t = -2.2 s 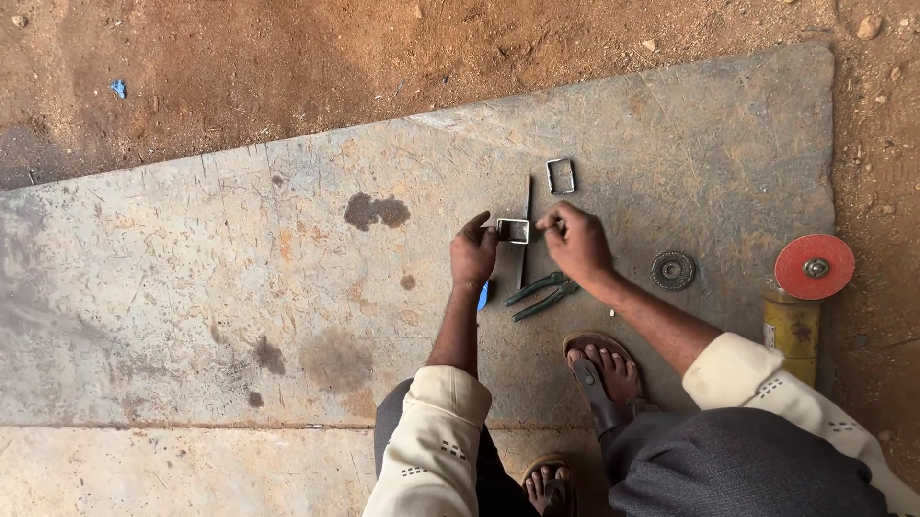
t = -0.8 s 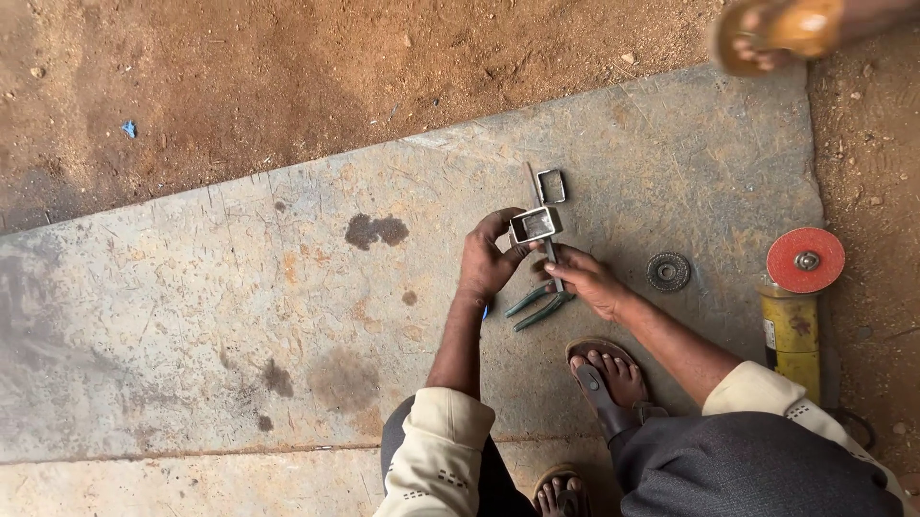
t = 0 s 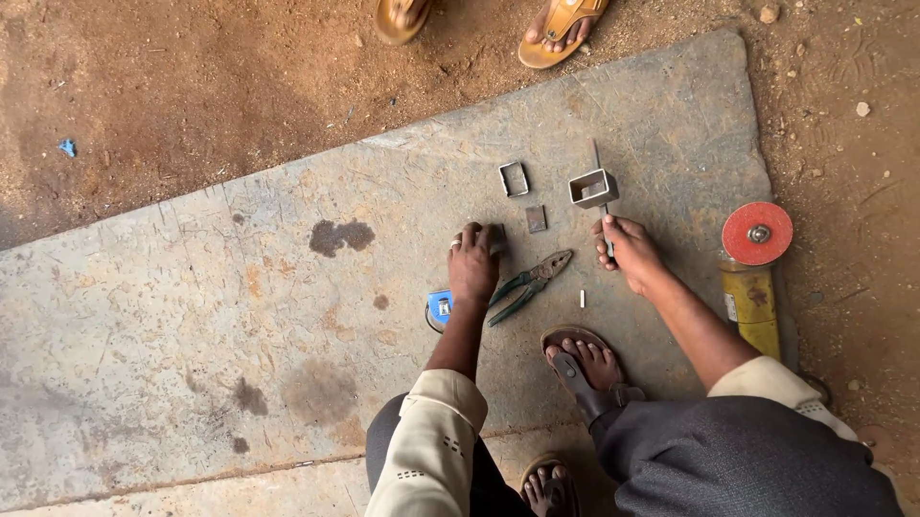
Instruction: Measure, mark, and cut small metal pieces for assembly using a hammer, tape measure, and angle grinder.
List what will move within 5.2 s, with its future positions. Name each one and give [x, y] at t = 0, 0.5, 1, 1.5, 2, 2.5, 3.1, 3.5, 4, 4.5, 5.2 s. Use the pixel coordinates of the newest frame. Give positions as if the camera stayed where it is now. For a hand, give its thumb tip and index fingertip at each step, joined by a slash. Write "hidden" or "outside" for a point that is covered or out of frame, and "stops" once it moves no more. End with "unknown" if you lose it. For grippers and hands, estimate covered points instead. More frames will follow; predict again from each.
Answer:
rectangular steel tube piece with flat bar attached: [592, 188] [603, 196] [583, 230] [591, 224] [596, 231] [608, 229] [606, 236] [614, 231] [617, 233] [613, 238] [598, 255]
small flat steel plate: [496, 237] [507, 235] [560, 221] [570, 224] hidden hidden hidden hidden hidden hidden hidden
small flat steel plate: [536, 218] [536, 218] [536, 218] [536, 218] [527, 214] [558, 218] [601, 226] hidden hidden hidden hidden
left hand: [499, 258]/[490, 228] [519, 241]/[516, 226] [569, 229]/[560, 220] [580, 223]/[564, 212] [536, 238]/[535, 203] [579, 226]/[573, 201] [593, 236]/[601, 213] [571, 233]/[581, 217] [576, 261]/[574, 226] [592, 278]/[591, 218] [585, 275]/[603, 228]
right hand: [604, 220]/[597, 235] [619, 224]/[624, 226] [616, 237]/[623, 230] [621, 239]/[626, 239] [627, 243]/[633, 241] [635, 245]/[641, 246] [630, 250]/[635, 251] [630, 259]/[634, 256] [641, 269]/[643, 252] [620, 236]/[629, 205] [601, 272]/[608, 246]

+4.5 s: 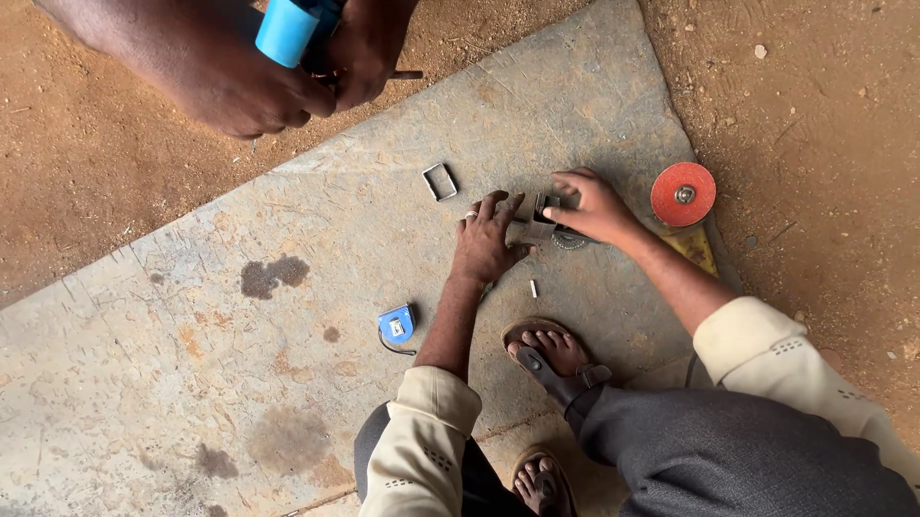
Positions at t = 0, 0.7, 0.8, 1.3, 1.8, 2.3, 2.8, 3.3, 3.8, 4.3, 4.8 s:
rectangular steel tube piece with flat bar attached: [546, 210] [535, 230] stops
left hand: [533, 254]/[520, 195] [526, 253]/[533, 203] [528, 252]/[535, 203] [531, 252]/[535, 204] [522, 248]/[531, 205] [530, 252]/[536, 199] [542, 261]/[538, 231] [551, 274]/[536, 225] [550, 277]/[535, 231] [557, 276]/[534, 232] [543, 262]/[536, 239]
right hand: [552, 208]/[555, 176] [540, 247]/[542, 219] [539, 249]/[542, 221] [539, 254]/[539, 223] [533, 246]/[539, 218] [544, 248]/[550, 215] [545, 245]/[547, 213] [544, 243]/[535, 208] [540, 250]/[537, 206] [558, 211]/[538, 199] [543, 246]/[540, 226]

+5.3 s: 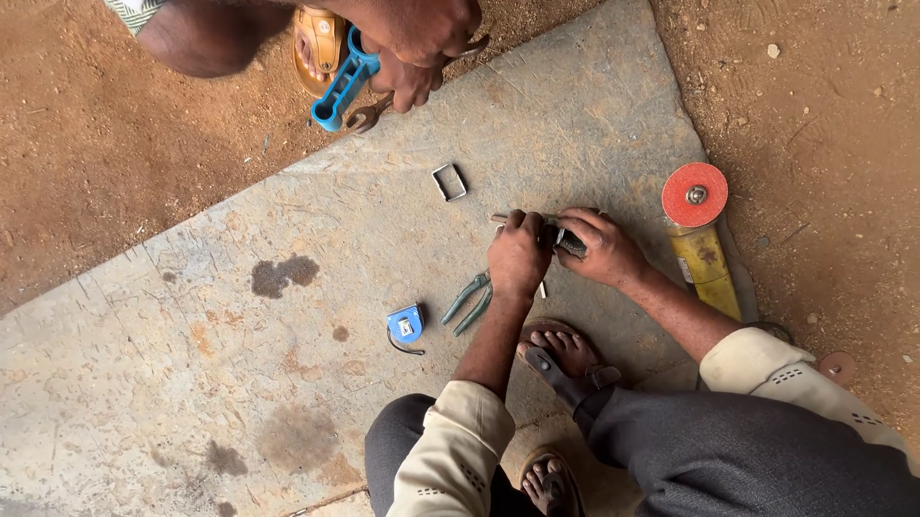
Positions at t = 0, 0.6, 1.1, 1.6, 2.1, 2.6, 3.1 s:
rectangular steel tube piece with flat bar attached: [551, 236] [546, 236] [547, 238] [543, 245] [543, 245] [551, 246] [432, 247]
left hand: [551, 231]/[536, 227] [540, 256]/[525, 234] [548, 253]/[536, 249] [495, 253]/[483, 250] [539, 285]/[519, 271] [569, 267]/[532, 247] [444, 249]/[439, 264]
right hand: [558, 253]/[558, 223] [553, 233]/[557, 221] [554, 232]/[557, 222] [583, 246]/[579, 224] [577, 222]/[568, 208] [564, 219]/[558, 207] [543, 242]/[524, 220]

